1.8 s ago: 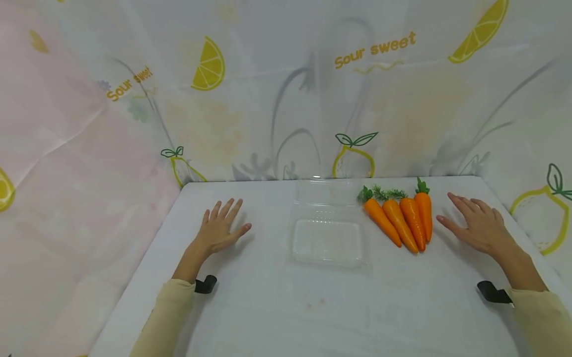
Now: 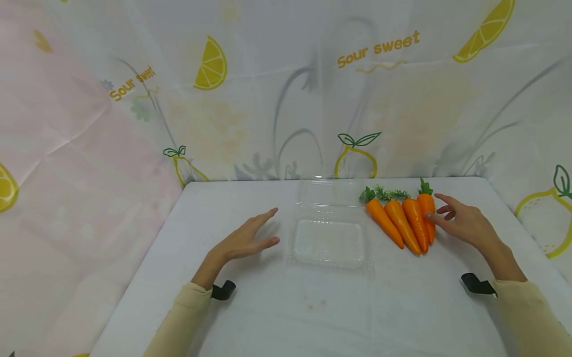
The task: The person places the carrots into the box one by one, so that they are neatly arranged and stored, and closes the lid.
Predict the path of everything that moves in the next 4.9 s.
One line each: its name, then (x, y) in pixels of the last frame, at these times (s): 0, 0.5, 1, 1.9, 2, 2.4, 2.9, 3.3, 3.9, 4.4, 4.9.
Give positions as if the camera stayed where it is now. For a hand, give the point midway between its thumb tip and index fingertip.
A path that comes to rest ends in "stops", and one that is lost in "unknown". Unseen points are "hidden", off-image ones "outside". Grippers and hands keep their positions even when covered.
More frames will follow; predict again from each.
orange carrot with broad green leaves: (428, 212) (428, 212) (428, 212) (428, 212) (427, 212) (432, 213) (429, 208) (421, 206) (408, 205) (393, 204) (374, 206)
left hand: (273, 224) (280, 229) (284, 233) (287, 237) stops
right hand: (428, 208) (426, 209) (425, 210) (425, 211) (425, 211) (429, 210) (427, 205) (421, 203) (408, 201) (394, 202) (373, 204)

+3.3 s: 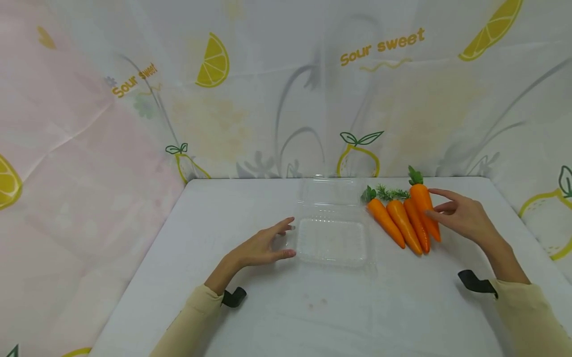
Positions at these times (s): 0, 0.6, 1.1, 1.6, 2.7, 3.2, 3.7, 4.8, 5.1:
orange carrot with broad green leaves: (424, 206) (410, 204) (395, 204) (376, 205) (342, 218) (330, 230) (326, 238) (324, 250) (324, 250)
right hand: (423, 203) (410, 201) (396, 201) (375, 204) (339, 216) (325, 227) (320, 236) (320, 250) (320, 251)

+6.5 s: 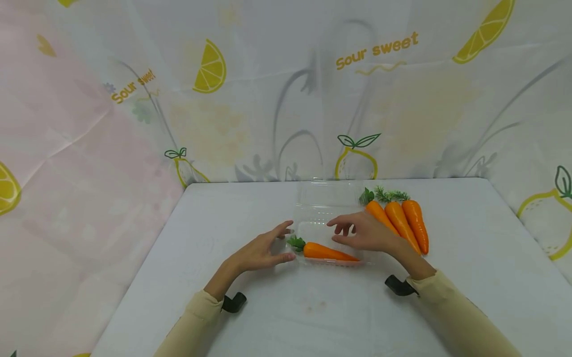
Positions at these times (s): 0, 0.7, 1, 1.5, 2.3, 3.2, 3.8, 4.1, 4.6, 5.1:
right hand: (326, 235) (345, 225) (351, 222) (363, 218) (381, 219) (394, 218) (399, 220) (401, 221) (406, 218) (410, 216)

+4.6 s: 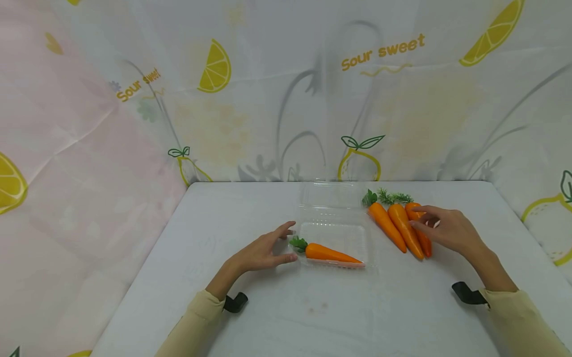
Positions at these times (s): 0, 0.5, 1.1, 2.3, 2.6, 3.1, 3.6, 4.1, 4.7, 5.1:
orange carrot with feathery green leaves: (420, 225) (420, 225) (420, 226) (422, 225) (422, 225) (425, 222) (422, 216) (413, 214) (403, 212) (397, 212)
right hand: (410, 220) (414, 219) (417, 221) (419, 223) (419, 223) (422, 221) (420, 215) (412, 213) (402, 211) (396, 211)

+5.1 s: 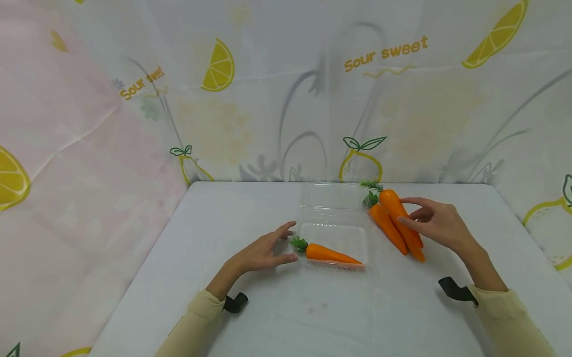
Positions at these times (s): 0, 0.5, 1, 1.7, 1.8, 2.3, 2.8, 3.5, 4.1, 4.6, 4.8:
orange carrot with feathery green leaves: (399, 213) (391, 213) (380, 213) (365, 215) (363, 215) (355, 219) (348, 224) (340, 234) (337, 238) stops
right hand: (397, 213) (389, 213) (379, 212) (362, 215) (360, 215) (352, 218) (345, 224) (334, 233) (331, 237) stops

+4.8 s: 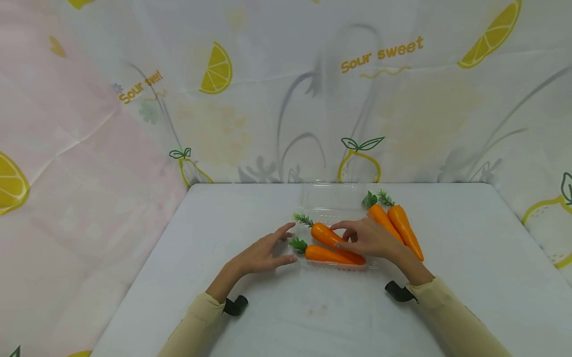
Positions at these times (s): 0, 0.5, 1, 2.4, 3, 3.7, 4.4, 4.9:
right hand: (329, 239) (330, 242) (329, 244) (349, 226) (361, 220) (375, 220) (386, 221) (395, 220)

